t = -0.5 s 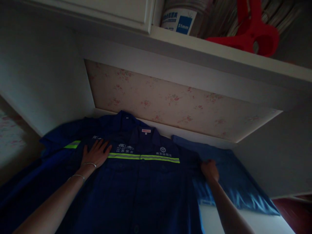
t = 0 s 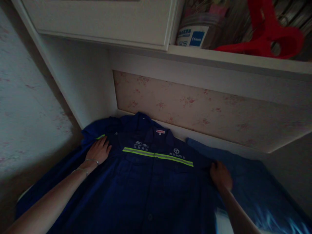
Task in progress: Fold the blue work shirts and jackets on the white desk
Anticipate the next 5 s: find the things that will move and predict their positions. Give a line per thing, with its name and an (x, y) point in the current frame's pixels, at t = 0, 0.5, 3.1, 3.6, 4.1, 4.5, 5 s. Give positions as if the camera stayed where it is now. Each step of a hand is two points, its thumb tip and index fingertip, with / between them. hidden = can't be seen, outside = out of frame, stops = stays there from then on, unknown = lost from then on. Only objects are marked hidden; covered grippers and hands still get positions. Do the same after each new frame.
navy work shirt with thin reflective stripe and two logos: (152, 192) (150, 199) hidden hidden (158, 230) (161, 191) (163, 190)

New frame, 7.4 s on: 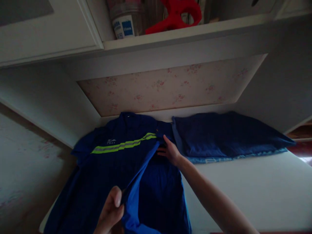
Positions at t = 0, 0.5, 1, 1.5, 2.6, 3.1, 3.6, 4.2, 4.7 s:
blue work shirt with wide reflective stripe and open collar: (117, 175) (134, 183) (158, 177) (156, 176) (155, 166) (154, 169) (159, 178) (158, 179) (158, 183)
left hand: (124, 204)/(116, 209) outside (174, 188)/(176, 187) (111, 146)/(110, 143) (104, 146)/(101, 143) (97, 149)/(92, 152) unknown
right hand: (163, 136)/(157, 141) (193, 109)/(191, 109) (225, 130)/(225, 126) (209, 130)/(208, 124) (220, 133)/(223, 128) (222, 131)/(232, 131) (225, 130)/(234, 130) (189, 145)/(183, 140) (203, 141)/(199, 127)

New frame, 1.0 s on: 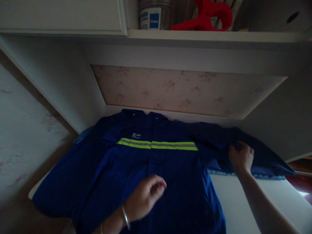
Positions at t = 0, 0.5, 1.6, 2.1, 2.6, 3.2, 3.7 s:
blue work shirt with wide reflective stripe and open collar: (150, 172) (149, 171) (150, 166) (149, 169) (150, 175) (152, 176) (150, 178)
left hand: (164, 186)/(166, 185) (111, 133)/(110, 130) (104, 133)/(101, 129) (96, 133)/(91, 135) unknown
right hand: (226, 143)/(227, 139) (209, 139)/(209, 134) (219, 145)/(223, 141) (222, 144)/(231, 146) (225, 143)/(234, 145) (187, 149)/(182, 143) (201, 149)/(200, 134)

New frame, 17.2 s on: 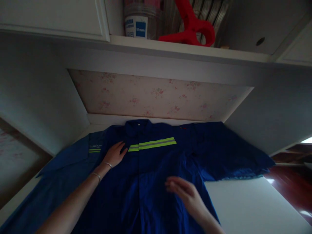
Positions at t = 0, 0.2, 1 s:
right hand: (165, 196)/(158, 190) (200, 147)/(200, 146) (174, 124)/(173, 123)

